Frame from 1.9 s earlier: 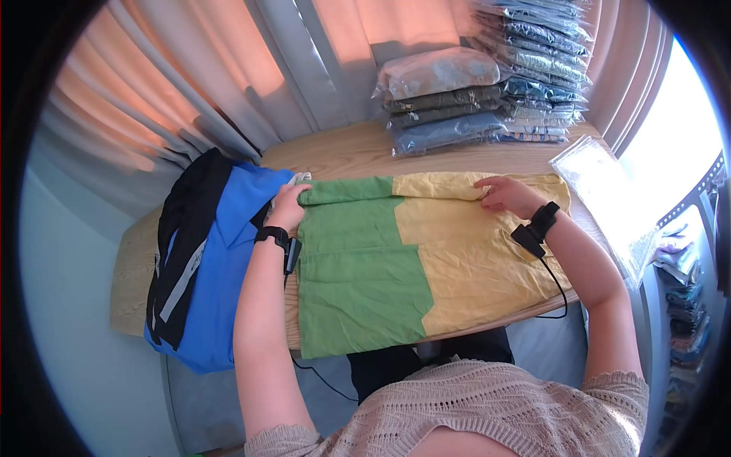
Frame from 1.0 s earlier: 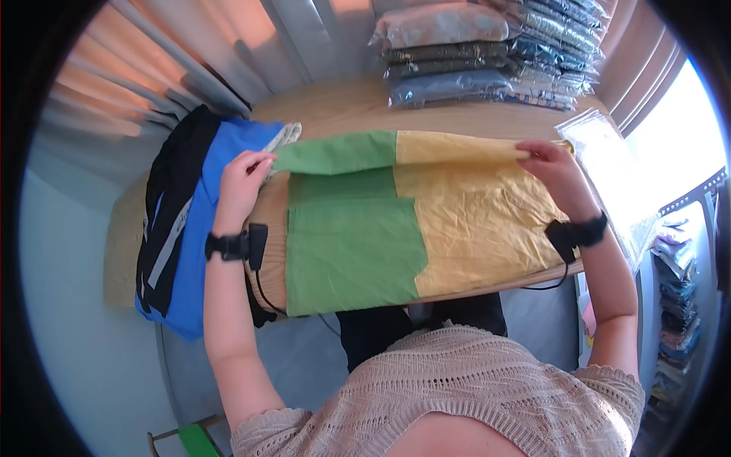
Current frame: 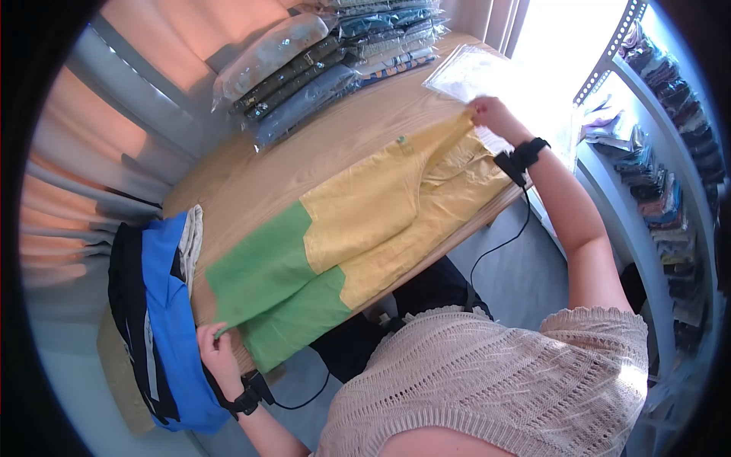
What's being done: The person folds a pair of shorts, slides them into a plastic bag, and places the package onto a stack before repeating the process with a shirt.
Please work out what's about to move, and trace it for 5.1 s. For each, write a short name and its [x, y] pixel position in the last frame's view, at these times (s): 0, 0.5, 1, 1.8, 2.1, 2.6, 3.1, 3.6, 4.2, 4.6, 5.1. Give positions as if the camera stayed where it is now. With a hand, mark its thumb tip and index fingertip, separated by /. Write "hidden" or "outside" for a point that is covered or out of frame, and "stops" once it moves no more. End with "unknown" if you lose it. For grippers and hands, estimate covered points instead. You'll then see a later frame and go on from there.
green and yellow garment: [354, 234] [350, 247] [322, 267] [354, 241] [351, 245] [349, 238] [349, 238] [343, 245] [313, 268] [312, 266] [296, 278]
left hand: [227, 337]/[226, 331] [259, 360]/[255, 354] [236, 354]/[231, 344] [242, 352]/[236, 339] [253, 342]/[236, 336] [245, 332]/[239, 332] [244, 331]/[238, 335] [244, 332]/[238, 333] [244, 332]/[238, 338] stops
right hand: [473, 120]/[465, 110] [472, 147]/[457, 124] [418, 189]/[411, 184] [478, 130]/[477, 124] [466, 128]/[466, 108] [419, 203]/[418, 175] [467, 138]/[476, 146] [459, 121]/[450, 121] [322, 192]/[325, 182] [325, 300]/[311, 270] [278, 230]/[283, 222]

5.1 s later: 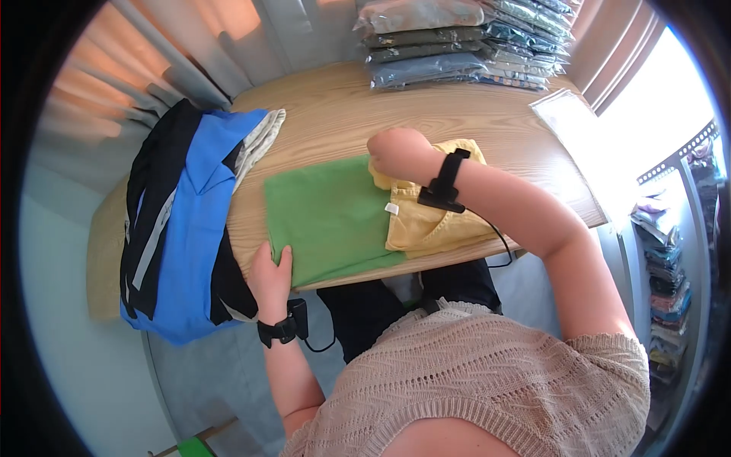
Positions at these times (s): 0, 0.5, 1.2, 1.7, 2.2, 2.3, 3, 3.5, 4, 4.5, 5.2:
green and yellow garment: [371, 215] [380, 214] [381, 213] [377, 213] [384, 206] [403, 199] [446, 188] [433, 197] [436, 191] [446, 182] [445, 187]
left hand: [286, 247]/[275, 253] [286, 248]/[275, 250] [280, 248]/[275, 252] [274, 247]/[280, 243] [279, 212]/[285, 193] [338, 163]/[340, 138] [460, 249]/[464, 205] [418, 258]/[429, 219] [408, 247]/[409, 208] [409, 244]/[428, 219] [426, 254]/[441, 232]
right hand: [376, 162]/[383, 157] [414, 242]/[401, 207] [428, 234]/[422, 201] [436, 235]/[432, 204] [440, 236]/[436, 204] [453, 229]/[444, 202] [492, 181]/[478, 184] [462, 146]/[463, 162] [466, 139]/[458, 150] [487, 141]/[478, 149] [417, 185]/[395, 156]

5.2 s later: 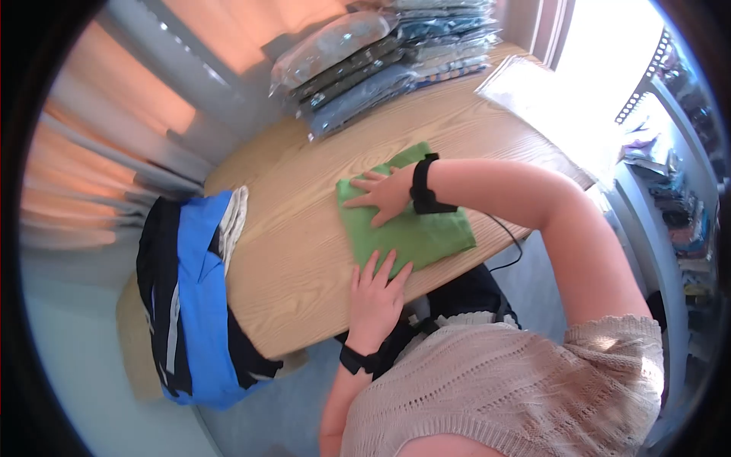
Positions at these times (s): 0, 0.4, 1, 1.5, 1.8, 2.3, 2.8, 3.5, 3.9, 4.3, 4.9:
green and yellow garment: [405, 215] [402, 203] [402, 203] [402, 203] [402, 203] [402, 203] [397, 210] [462, 195] [481, 189] [490, 192] [522, 198]
clear plastic bag: hidden hidden [552, 109] [552, 109] [513, 123] [383, 226] [326, 269] [326, 264] [325, 246] stops
left hand: [399, 290]/[407, 266] [408, 284]/[402, 255] [410, 285]/[401, 255] [410, 286]/[401, 256] [408, 287]/[400, 254] [336, 293]/[328, 270] [278, 317]/[267, 300] [280, 313]/[269, 298] [278, 294]/[260, 277] [393, 308]/[381, 281] [389, 304]/[363, 276]
right hand: [374, 226]/[348, 203] [516, 139]/[519, 132] [559, 144]/[557, 145] [553, 136]/[557, 137] [497, 160]/[492, 153] [370, 319]/[366, 303] [428, 169]/[431, 175] [494, 181]/[482, 180] [522, 188]/[507, 179] [526, 197]/[508, 187] [559, 205]/[540, 184]

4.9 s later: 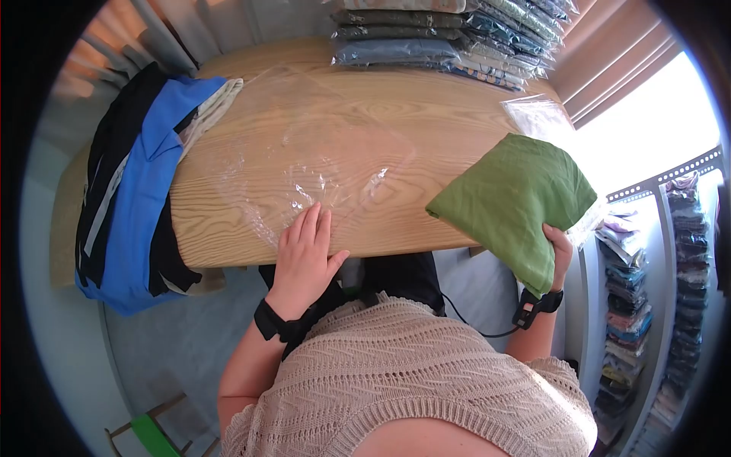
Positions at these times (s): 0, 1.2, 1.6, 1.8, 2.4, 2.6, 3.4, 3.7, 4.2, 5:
green and yellow garment: [516, 206] [386, 180] [332, 176] [322, 173] [273, 159] [265, 159] [266, 135] [292, 131] [277, 131] [296, 171]
clear plastic bag: [308, 160] [296, 160] [289, 164] [288, 165] [264, 162] [261, 166] [271, 177] [295, 179] [291, 177] [296, 189]
left hand: [342, 252]/[328, 211] [304, 236]/[316, 189] [303, 252]/[316, 217] [363, 290]/[367, 266] [359, 275]/[334, 239] [354, 279]/[331, 248] [329, 295]/[334, 264] [324, 287]/[326, 261] [327, 293]/[326, 264] [230, 226]/[233, 241]
right hand: [544, 229]/[533, 204] [420, 195]/[397, 188] [360, 197]/[348, 181] [350, 186]/[339, 172] [299, 167]/[290, 157] [292, 165]/[285, 156] [276, 156]/[273, 149] [294, 152]/[289, 145] [276, 157]/[267, 151] [390, 173]/[392, 188]

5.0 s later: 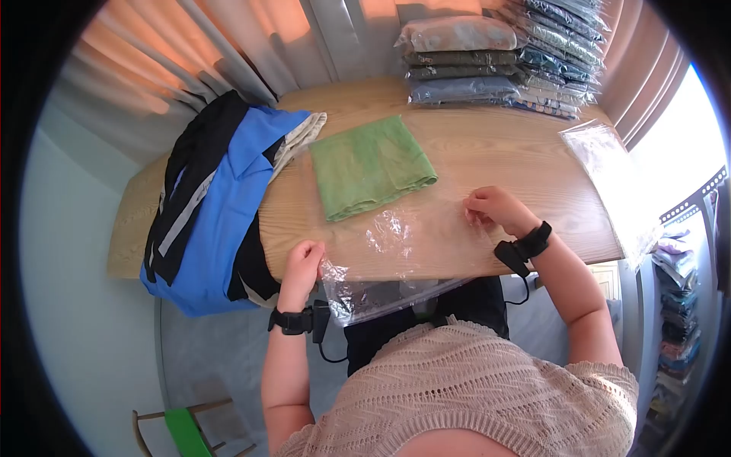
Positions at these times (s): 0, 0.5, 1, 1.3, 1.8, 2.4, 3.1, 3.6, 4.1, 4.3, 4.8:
green and yellow garment: [372, 167] [372, 167] [372, 167] [372, 167] [383, 204] [376, 200] [373, 202] [372, 201] [372, 202] [377, 202] [378, 198]
clear plastic bag: [386, 215] [403, 245] [399, 240] [390, 204] [383, 204] [378, 201] stops
left hand: [322, 244]/[324, 257] [327, 283]/[338, 262] [334, 277]/[340, 268] [315, 252]/[330, 262] [319, 250]/[316, 267] [370, 228]/[364, 191] unknown
right hand: [467, 203]/[469, 216] [493, 239]/[467, 213] [481, 235]/[462, 228] [473, 213]/[468, 219] [467, 208]/[470, 208] [394, 231]/[383, 201] [397, 222]/[389, 195] [399, 224]/[390, 196] [395, 226]/[379, 200] [406, 209]/[386, 188] [407, 206]/[386, 185]

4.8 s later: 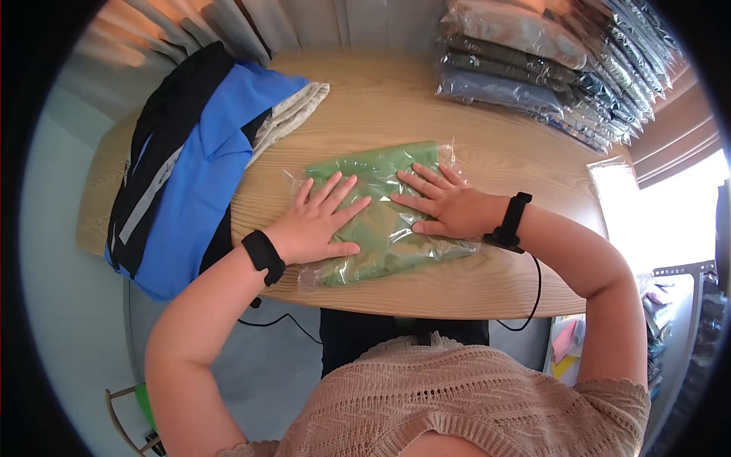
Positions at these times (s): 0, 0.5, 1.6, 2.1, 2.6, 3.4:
green and yellow garment: [383, 213] [384, 215] [394, 223] [398, 261] [418, 248] [494, 277]
clear plastic bag: [384, 215] [385, 217] [391, 224] [396, 262] [416, 251] [489, 277]
right hand: [417, 230]/[396, 197] [417, 230]/[395, 194] [473, 269]/[461, 244] [509, 246]/[500, 241] [506, 207]/[494, 212] [584, 294]/[571, 294]

